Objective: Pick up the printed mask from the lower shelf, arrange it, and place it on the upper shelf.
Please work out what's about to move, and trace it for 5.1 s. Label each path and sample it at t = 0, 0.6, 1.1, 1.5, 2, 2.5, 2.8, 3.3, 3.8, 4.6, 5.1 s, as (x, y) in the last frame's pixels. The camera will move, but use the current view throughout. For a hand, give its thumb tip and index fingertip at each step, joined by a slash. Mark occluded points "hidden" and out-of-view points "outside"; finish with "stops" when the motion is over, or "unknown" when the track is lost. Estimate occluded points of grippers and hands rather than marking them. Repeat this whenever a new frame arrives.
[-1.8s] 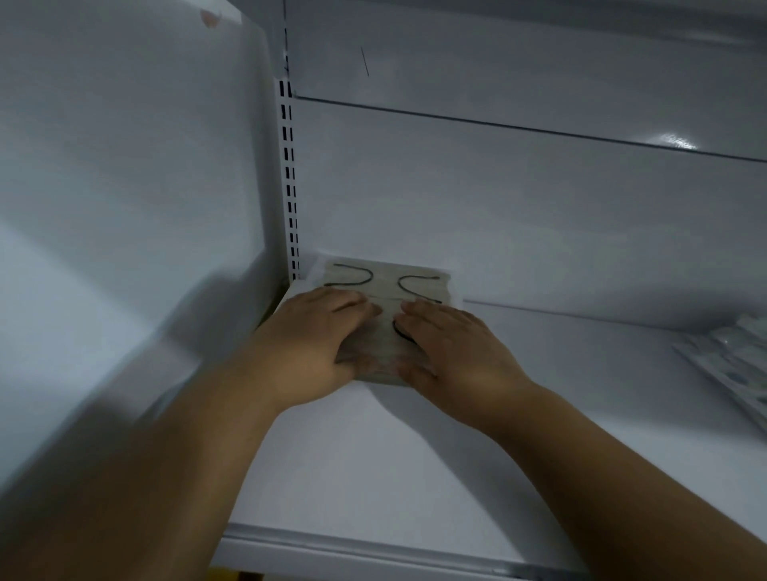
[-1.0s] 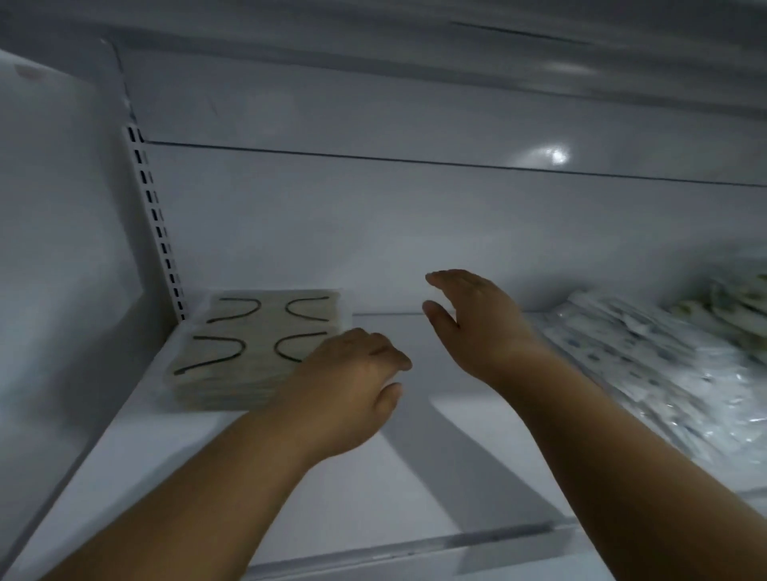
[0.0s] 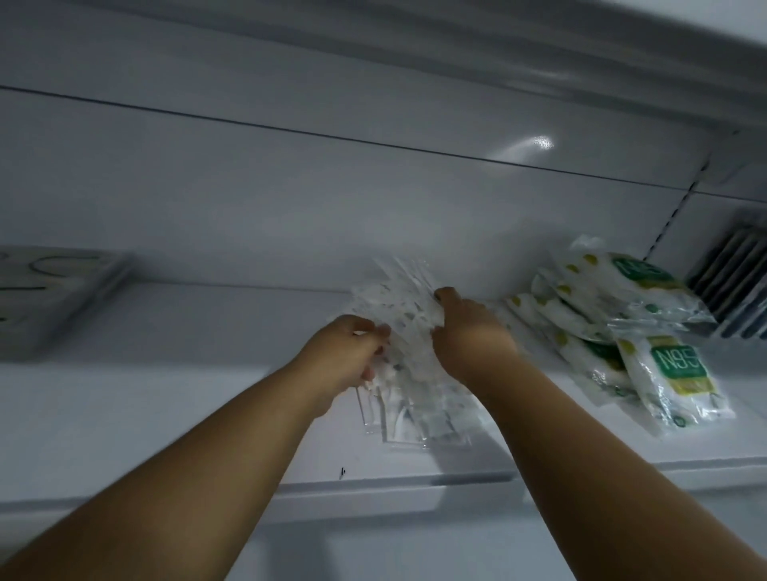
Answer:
bundle of printed white masks: (405, 329) (365, 323) (344, 347) (339, 343) (317, 300) (220, 317) (219, 315) (194, 299) (210, 354) (209, 358) (213, 359)
left hand: (385, 324)/(381, 337) (356, 283)/(380, 306) (324, 341)/(324, 330) (320, 350)/(325, 331) (299, 317)/(296, 281) (189, 320)/(164, 277) (175, 303)/(146, 263) (146, 305)/(137, 270) (112, 360)/(96, 316) (96, 346)/(79, 352) (92, 352)/(85, 350)
right hand: (441, 327)/(436, 291) (375, 358)/(367, 315) (368, 333)/(372, 327) (372, 331)/(369, 317) (325, 310)/(336, 288) (192, 311)/(216, 290) (179, 302)/(205, 285) (208, 344)/(213, 346) (221, 361)/(228, 329) (250, 352)/(226, 363) (254, 359)/(231, 365)

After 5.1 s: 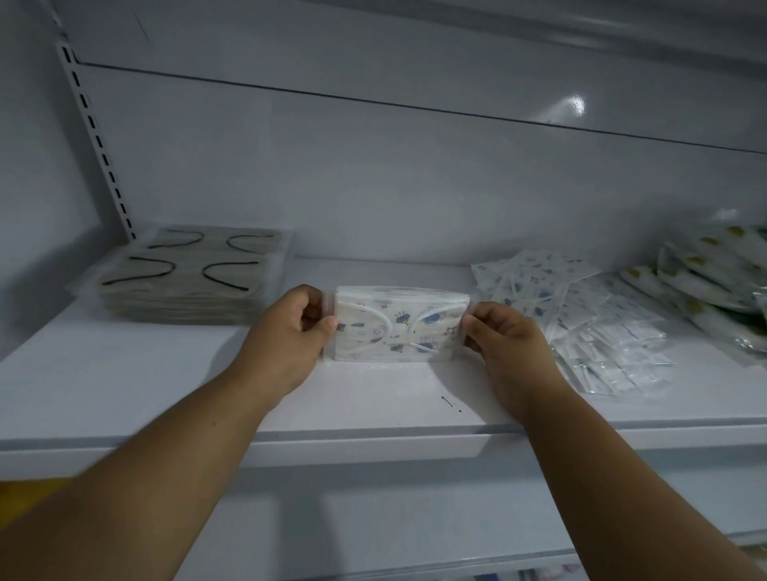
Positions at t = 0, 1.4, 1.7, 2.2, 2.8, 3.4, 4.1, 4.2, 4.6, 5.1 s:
bundle of printed white masks: (398, 325) (378, 270) (380, 269) (371, 268) stops
bundle of printed white masks: hidden hidden hidden hidden (518, 325) (532, 309) (561, 304) (558, 309) (560, 300) (581, 289)
left hand: (332, 316)/(333, 313) (328, 257)/(327, 256) (331, 250)/(330, 247) (414, 273)/(417, 272) (515, 289)/(490, 293) (505, 292)/(481, 273) (553, 294)/(509, 274) (552, 295)/(512, 274) (547, 280)/(498, 268) (559, 271)/(551, 274)
right hand: (466, 322)/(452, 326) (420, 259)/(417, 258) (423, 256)/(420, 256) (487, 252)/(485, 260) (534, 287)/(541, 265) (566, 283)/(574, 265) (576, 271)/(578, 242) (576, 266)/(577, 245) (569, 279)/(578, 228) (589, 271)/(627, 213)

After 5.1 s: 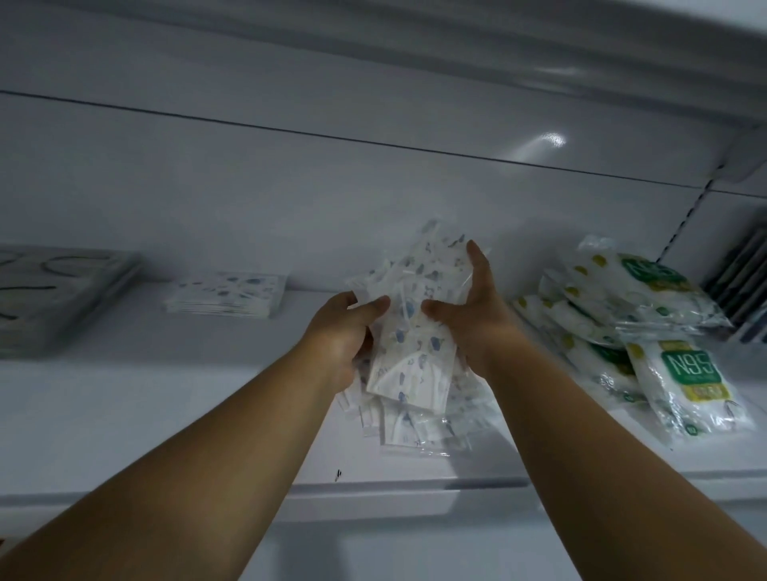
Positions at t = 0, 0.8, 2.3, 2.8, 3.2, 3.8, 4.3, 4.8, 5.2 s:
bundle of printed white masks: (415, 321) (350, 289) (164, 344) (156, 322) (164, 342) (169, 322) (187, 348) (179, 340) (188, 344)
left hand: (390, 301)/(387, 305) (341, 292)/(314, 262) (167, 342)/(168, 315) (150, 317)/(145, 280) (173, 333)/(160, 302) (120, 314)/(115, 301) (132, 351)/(144, 318) (137, 341)/(140, 316) (125, 335)/(120, 331)
right hand: (419, 302)/(464, 239) (349, 291)/(349, 261) (294, 352)/(295, 363) (197, 329)/(251, 290) (186, 325)/(189, 303) (240, 327)/(262, 300) (253, 349)/(254, 336) (266, 331)/(250, 322) (276, 333)/(269, 345)

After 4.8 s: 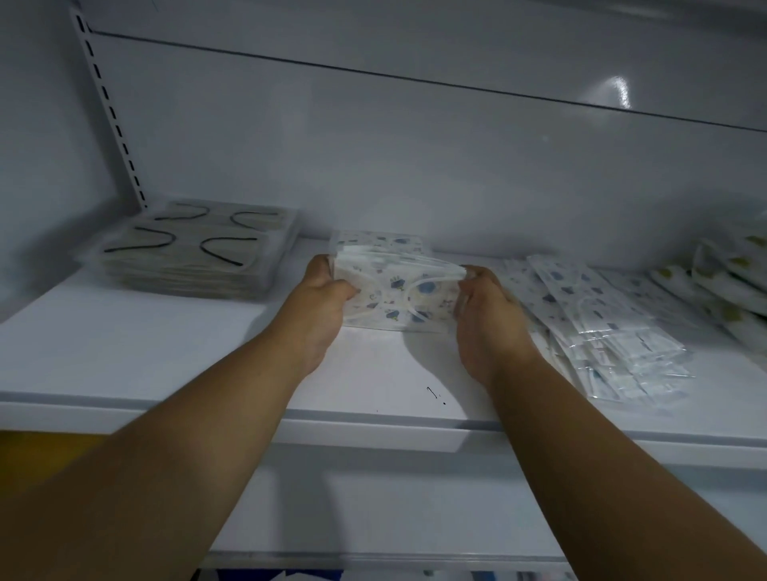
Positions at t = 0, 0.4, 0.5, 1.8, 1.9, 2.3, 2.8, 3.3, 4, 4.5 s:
left hand: (351, 290)/(356, 268) (336, 284)/(339, 280) (340, 283)/(342, 276) (320, 270)/(334, 271) (323, 267)/(333, 270) (364, 264)/(368, 258) (528, 308)/(518, 295) (584, 291)/(562, 287) (561, 287)/(536, 281) (579, 283)/(556, 276)
right hand: (462, 287)/(453, 277) (471, 289)/(460, 300) (476, 290)/(464, 301) (441, 280)/(432, 281) (439, 279)/(431, 283) (458, 266)/(451, 266) (559, 291)/(573, 280) (629, 279)/(610, 274) (623, 283)/(607, 271) (615, 295)/(594, 286)

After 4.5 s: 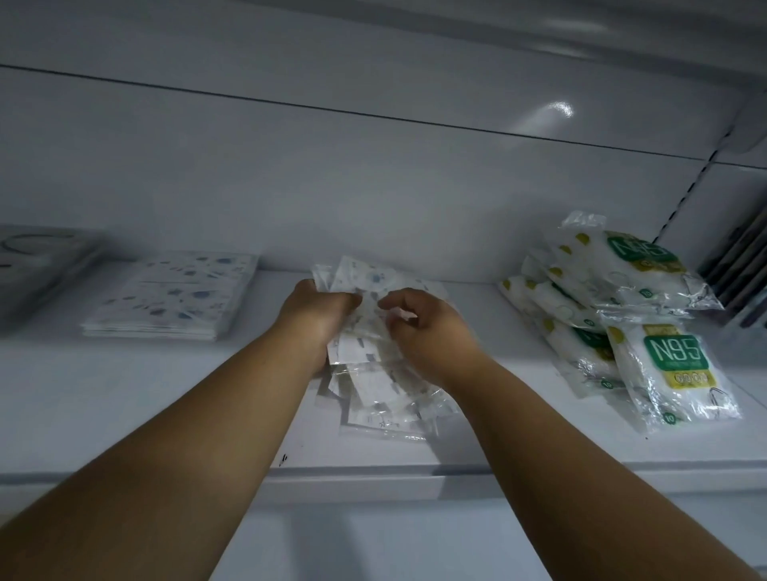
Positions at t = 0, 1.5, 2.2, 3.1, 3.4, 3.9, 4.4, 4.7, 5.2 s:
bundle of printed white masks: (366, 314) (395, 236) (395, 298) (132, 331) (110, 356) (99, 360) (109, 350) (142, 298) (195, 255)
left hand: (365, 301)/(358, 294) (391, 246)/(368, 199) (392, 287)/(372, 257) (101, 311)/(75, 283) (54, 354)/(49, 321) (29, 348)/(25, 339) (36, 332)/(34, 331) (63, 279)/(69, 273) (129, 239)/(149, 242)
right hand: (397, 313)/(379, 304) (404, 241)/(394, 236) (395, 280)/(396, 253) (202, 320)/(207, 298) (193, 351)/(191, 324) (213, 361)/(186, 354) (216, 335)/(195, 351) (235, 279)/(237, 273) (263, 241)/(256, 244)

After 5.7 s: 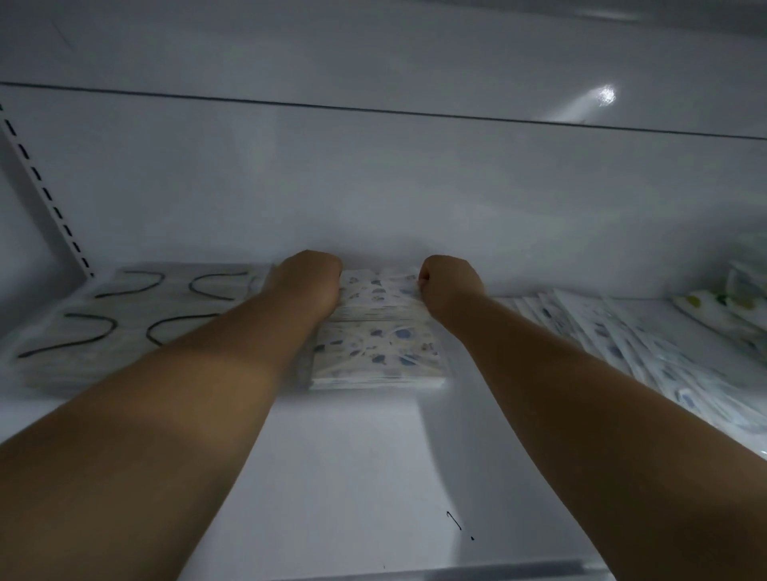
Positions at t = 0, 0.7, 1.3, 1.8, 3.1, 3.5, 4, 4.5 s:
bundle of printed white masks: (379, 294) (403, 300) stops
bundle of printed white masks: hidden hidden hidden (642, 363) (610, 330) (592, 348) (620, 298) (597, 313)
left hand: (316, 289)/(328, 288) (389, 297)/(399, 290) (613, 373)/(570, 357) (630, 336)/(595, 356) (626, 361)/(599, 330) (591, 363)/(585, 341) (602, 316)/(561, 256) (566, 342)/(552, 295)
right hand: (435, 280)/(426, 282) (466, 254)/(464, 261) (636, 352)/(641, 328) (681, 371)/(645, 353) (642, 336)/(627, 315) (645, 318)/(617, 325) (647, 311)/(640, 313) (616, 325)/(603, 295)

